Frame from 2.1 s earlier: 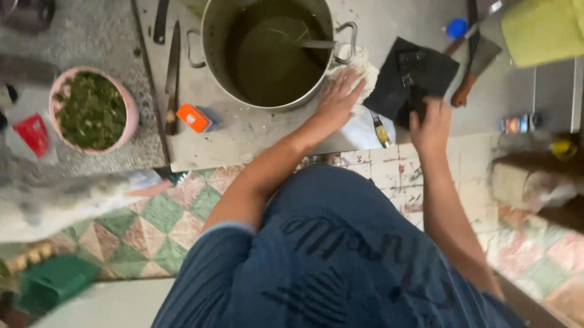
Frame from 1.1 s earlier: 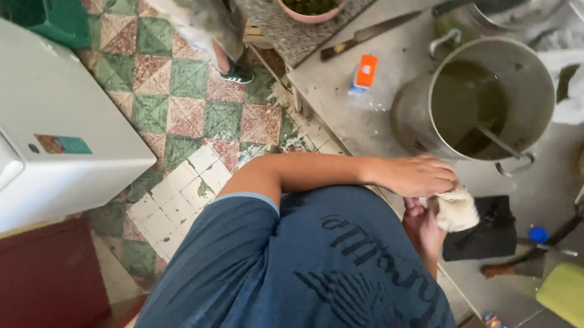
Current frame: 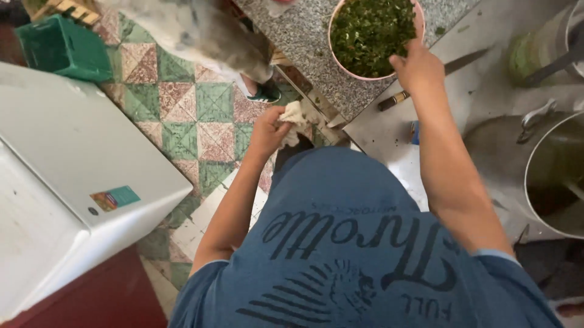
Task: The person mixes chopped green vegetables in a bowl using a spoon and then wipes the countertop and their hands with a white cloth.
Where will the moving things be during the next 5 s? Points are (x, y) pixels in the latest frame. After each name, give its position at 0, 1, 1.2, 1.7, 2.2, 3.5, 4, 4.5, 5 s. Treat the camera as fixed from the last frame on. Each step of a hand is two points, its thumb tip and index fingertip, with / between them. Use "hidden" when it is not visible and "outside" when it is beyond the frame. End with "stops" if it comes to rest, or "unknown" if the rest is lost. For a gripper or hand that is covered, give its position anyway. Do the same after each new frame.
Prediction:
white cloth: (293, 118) (291, 20) (287, 17) outside outside outside (266, 4) outside outside
metal spoon: hidden (383, 49) (380, 45) (376, 45) (375, 42) outside outside (331, 33) (328, 39)
left hand: (290, 123)/(291, 115) (281, 33)/(292, 24) (278, 30)/(289, 20) (273, 15)/(283, 3) (269, 27)/outside (294, 15)/(291, 2) (269, 9)/outside (307, 8)/outside (281, 8)/(312, 5)
right hand: (395, 59)/(406, 55) (376, 89)/(380, 92) (374, 88)/(376, 90) (370, 92)/(373, 96) (369, 93)/(365, 94) (310, 65)/(314, 71) (348, 97)/(341, 105) (354, 121)/(350, 120) (353, 124)/(348, 123)

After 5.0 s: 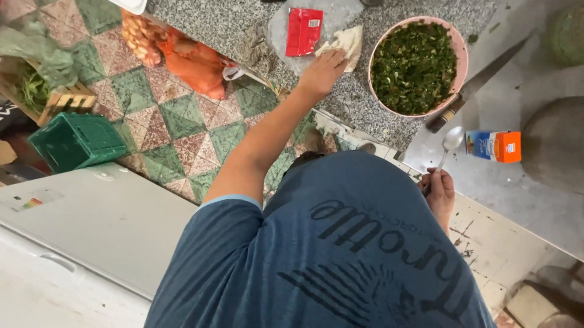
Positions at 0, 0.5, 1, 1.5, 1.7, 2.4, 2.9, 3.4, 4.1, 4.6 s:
white cloth: (345, 46) (345, 30) (309, 20) (301, 26) stops
metal spoon: (448, 149) (443, 151) (461, 120) (463, 123) (464, 123) (458, 126) stops
red packet in clear plastic bag: (304, 32) (304, 32) (266, 16) stops
left hand: (320, 73)/(349, 60) (335, 54)/(349, 32) (290, 42)/(309, 15) (357, 69)/(367, 47) (366, 81)/(368, 71) (359, 102)/(357, 104) (307, 117)/(307, 115) (310, 149)/(312, 146) (324, 159)/(327, 161) (347, 118)/(343, 121)
right hand: (436, 173)/(429, 172) (432, 172)/(427, 172) (448, 139)/(443, 139) (441, 143)/(452, 138) (437, 153)/(449, 145) (410, 188)/(417, 180) (465, 104)/(467, 100) (494, 63)/(499, 53) (387, 202)/(380, 190) (424, 230)/(426, 219)

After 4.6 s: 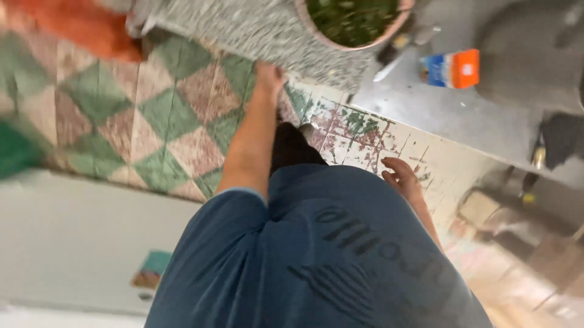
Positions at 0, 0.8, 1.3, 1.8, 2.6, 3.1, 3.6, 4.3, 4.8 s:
orange and blue salt box: (451, 69) (451, 69) (451, 69) (451, 69) (449, 60) (564, 19) outside outside outside
left hand: (286, 60)/(282, 64) (259, 55)/(261, 57) (331, 95)/(328, 90) (495, 119)/(512, 125) (364, 130)/(376, 116) (240, 91)/(246, 78) (173, 13)/outside outside (144, 2)/outside
right hand: (384, 172)/(384, 160) (458, 178)/(459, 172) (552, 147)/(553, 146) (505, 157)/(502, 144) (425, 78)/(454, 56) (507, 49)/(579, 15) (430, 3)/outside outside (440, 15)/outside

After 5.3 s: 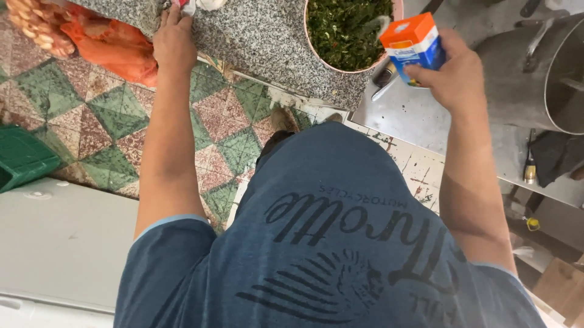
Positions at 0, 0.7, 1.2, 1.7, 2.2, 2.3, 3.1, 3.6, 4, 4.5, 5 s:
orange and blue salt box: (412, 49) outside (423, 49) (414, 6) (412, 46) (398, 42) (398, 42) (405, 30) (407, 19) (446, 76) (443, 84)
red packet in clear plastic bag: (182, 4) (182, 4) (182, 4) (182, 4) (182, 4) (182, 4) (182, 4) (182, 4) (182, 4) (182, 4) outside
left hand: (181, 38)/(189, 16) (178, 37)/(191, 17) (179, 38)/(189, 17) (180, 33)/(190, 15) (179, 38)/(188, 18) (178, 39)/(189, 17) (181, 40)/(189, 18) (180, 30)/(182, 3) (180, 27)/outside (207, 87)/(222, 62) (167, 2)/outside
right hand: (411, 69)/(428, 32) (417, 9)/outside (420, 69)/(441, 35) (402, 13)/outside (408, 69)/(427, 29) (396, 61)/(416, 21) (399, 64)/(416, 24) (399, 49)/(420, 14) (400, 39)/(418, 11) (437, 85)/(459, 70) (362, 122)/(362, 115)

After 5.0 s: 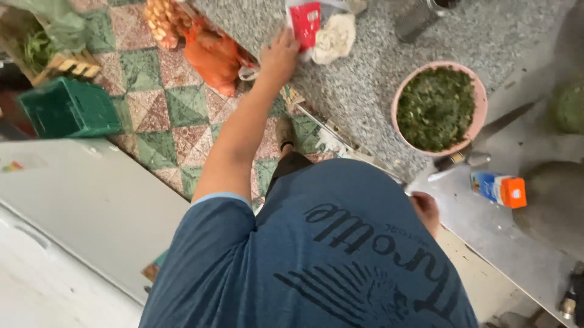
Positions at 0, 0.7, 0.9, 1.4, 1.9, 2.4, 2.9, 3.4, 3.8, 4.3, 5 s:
white cloth: (334, 38) (324, 41) (314, 42) (327, 63) (351, 88) (345, 109) (362, 118) (355, 126) (346, 112) (356, 122) (306, 71)
red packet in clear plastic bag: (305, 24) outside stops
left hand: (290, 56)/(297, 38) outside (264, 20)/outside (327, 77)/(339, 61) (346, 98)/(354, 85) (340, 98)/(338, 93) (351, 136)/(364, 110) (341, 127)/(354, 115) (337, 112)/(340, 98) (348, 126)/(354, 109) (303, 67)/(304, 54)
right hand: (413, 199)/(415, 193) (323, 59)/(323, 54) (320, 52)/(324, 42) (329, 67)/(344, 66) (359, 87)/(357, 82) (347, 101)/(357, 103) (352, 116)/(355, 118) (352, 121)/(359, 117) (343, 123)/(351, 106) (351, 125)/(355, 123) (369, 196)/(372, 192)

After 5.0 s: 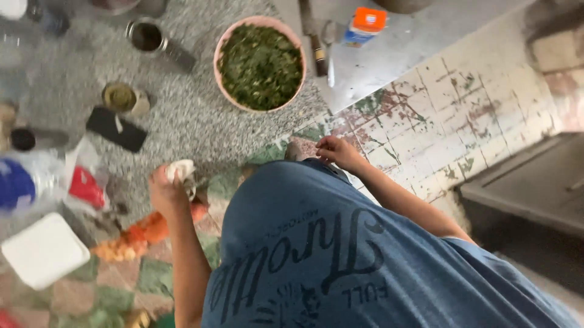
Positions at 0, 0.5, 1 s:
white cloth: (181, 172) (176, 154) (221, 189)
left hand: (177, 171)/(166, 167) (174, 170)/(160, 152) (223, 199)/(206, 195)
right hand: (320, 151)/(319, 146) (327, 82)/(332, 70) (297, 59)/(298, 55)

